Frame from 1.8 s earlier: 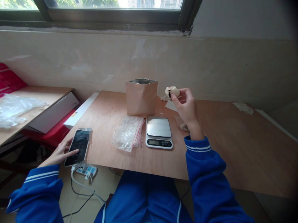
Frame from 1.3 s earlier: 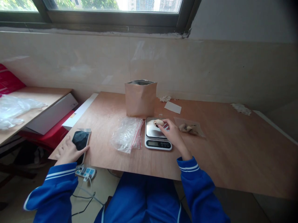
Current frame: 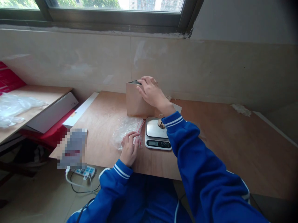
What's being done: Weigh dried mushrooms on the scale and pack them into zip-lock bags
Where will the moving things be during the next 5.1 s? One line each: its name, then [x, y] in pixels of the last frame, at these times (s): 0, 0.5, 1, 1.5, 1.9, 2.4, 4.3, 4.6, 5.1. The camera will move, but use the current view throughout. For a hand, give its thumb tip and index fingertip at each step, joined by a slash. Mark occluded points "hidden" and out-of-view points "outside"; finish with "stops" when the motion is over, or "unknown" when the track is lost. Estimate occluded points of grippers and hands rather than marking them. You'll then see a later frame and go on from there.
brown paper pouch: [139, 100] [137, 106] [141, 110] [139, 112] [140, 113] [144, 110] [141, 115] [139, 113] [137, 106]
pale dried mushroom: hidden hidden hidden hidden [142, 111] [165, 122] [156, 128] stops
pale dried mushroom: hidden hidden hidden hidden hidden hidden hidden [144, 119] [169, 114]
left hand: [136, 140]/[139, 135] [133, 127]/[132, 123] [137, 112]/[129, 108] [133, 108]/[131, 111] [134, 107]/[132, 110] [132, 103]/[130, 106] [134, 113]/[134, 118] [132, 112]/[132, 116] [121, 99]/[120, 104]
right hand: [139, 88]/[138, 85] [145, 97]/[139, 98] [138, 114]/[138, 113] [142, 111]/[141, 115] [146, 109]/[142, 111] [170, 125]/[167, 122] [144, 122]/[141, 121] [146, 121]/[139, 118] [171, 119]/[173, 112]

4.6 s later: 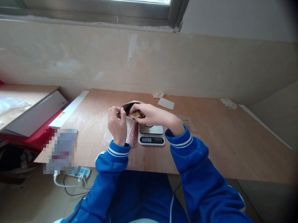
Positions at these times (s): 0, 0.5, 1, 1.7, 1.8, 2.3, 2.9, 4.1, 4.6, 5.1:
brown paper pouch: [130, 110] [128, 103] [125, 96] [125, 96] [125, 96] [125, 96] [125, 96] [131, 113] stops
pale dried mushroom: [135, 115] [161, 109] [160, 125] stops
left hand: [122, 109]/[123, 113] [110, 95]/[110, 101] [114, 102]/[107, 96] [132, 131]/[131, 132] [132, 132]/[131, 132] [131, 132]/[130, 135] [120, 99]/[116, 90] [123, 118]/[121, 117] stops
right hand: [137, 118]/[130, 115] [162, 114]/[164, 107] [161, 129]/[162, 124] [173, 129]/[171, 128] [173, 129]/[170, 128] [173, 130]/[169, 129] [174, 130]/[170, 129] [135, 122]/[131, 120] [132, 118]/[130, 115] [136, 122]/[130, 119]

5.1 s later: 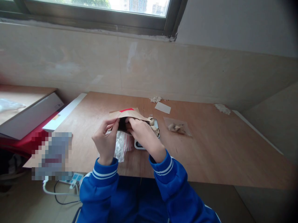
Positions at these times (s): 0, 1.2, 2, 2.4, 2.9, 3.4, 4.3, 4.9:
brown paper pouch: [128, 116] hidden [122, 99] stops
pale dried mushroom: [157, 132] [157, 132] [157, 132] [157, 132] [157, 132] [158, 130] [160, 127] [133, 131]
clear zip-lock bag: hidden hidden [120, 137] [120, 134] [124, 138] [138, 130] [135, 129] [133, 131]
right hand: [132, 126]/[126, 123] [155, 140]/[148, 136] [166, 142]/[160, 141] [166, 142]/[160, 141] [134, 143]/[135, 139] [151, 127]/[153, 127] [157, 128]/[157, 124] [141, 125]/[141, 121]

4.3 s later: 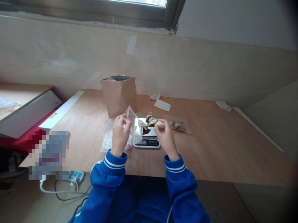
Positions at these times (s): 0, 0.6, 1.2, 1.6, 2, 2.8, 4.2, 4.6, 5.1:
pale dried mushroom: [150, 119] [150, 119] [150, 119] [150, 119] [150, 119] [150, 119] [150, 119] [132, 118] [140, 124]
pale dried mushroom: [144, 125] hidden hidden [143, 125] [141, 116] [134, 135] [133, 136] hidden hidden
pale dried mushroom: [159, 125] [131, 129] [130, 130] [131, 130] [132, 132] hidden hidden hidden hidden
dark dried mushroom: [146, 131] [146, 131] [146, 131] [143, 130] [146, 124] [130, 116] hidden hidden hidden
clear zip-lock bag: [133, 127] [131, 129] [131, 128] [132, 128] [133, 129] [134, 131] [132, 130] [131, 125] [140, 129]
left hand: [128, 120]/[128, 126] [125, 119]/[129, 122] [123, 119]/[127, 123] [125, 119]/[128, 122] [126, 120]/[130, 120] [127, 121]/[129, 122] [122, 120]/[125, 123] [122, 122]/[126, 127] [127, 123]/[125, 117]
right hand: [155, 126]/[156, 121] [139, 123]/[138, 119] [140, 130]/[137, 120] [142, 127]/[139, 121] [139, 120]/[139, 110] [135, 105]/[133, 107] [141, 116]/[143, 111] [133, 131]/[143, 113] [154, 127]/[156, 112]

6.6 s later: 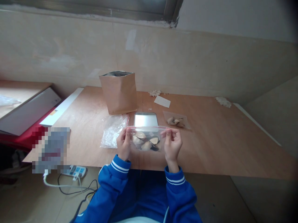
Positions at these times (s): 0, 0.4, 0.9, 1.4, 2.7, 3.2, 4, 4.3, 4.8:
left hand: [129, 129]/[134, 130] [132, 130]/[132, 133] [132, 131]/[135, 130] [133, 132]/[133, 134] [137, 134]/[137, 132] [136, 133]/[135, 132] [138, 136]/[137, 134] [140, 137]/[139, 135] [140, 137]/[139, 135]
right hand: [169, 129]/[168, 132] [161, 133]/[159, 133] [165, 132]/[161, 132] [165, 134]/[163, 134] [166, 133]/[161, 132] [164, 133]/[160, 134] [161, 136]/[159, 136] stops

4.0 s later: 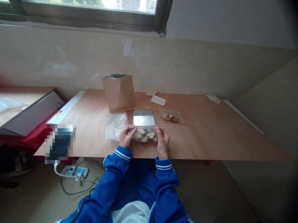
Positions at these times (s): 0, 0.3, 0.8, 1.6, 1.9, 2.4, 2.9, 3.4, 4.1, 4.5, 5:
clear zip-lock bag: [145, 134] [145, 134] [146, 135] [145, 134] [145, 135] [147, 137] [147, 138] [146, 140] [144, 140] stops
left hand: [136, 128]/[136, 128] [138, 129]/[138, 128] [139, 130]/[138, 128] [138, 129]/[138, 128] [138, 129]/[138, 128] [140, 131]/[139, 129] [141, 132]/[141, 131] [141, 132]/[141, 131] [136, 129]/[137, 128] [136, 130]/[135, 132] [134, 129]/[133, 132]
right hand: [157, 128]/[155, 129] [154, 130]/[154, 129] [155, 129]/[155, 129] [155, 127]/[154, 127] [152, 129]/[152, 128] [153, 131]/[152, 130] [150, 133]/[149, 134] [145, 132]/[146, 134] [143, 129]/[142, 132] [138, 129]/[138, 131] [141, 130]/[143, 132]

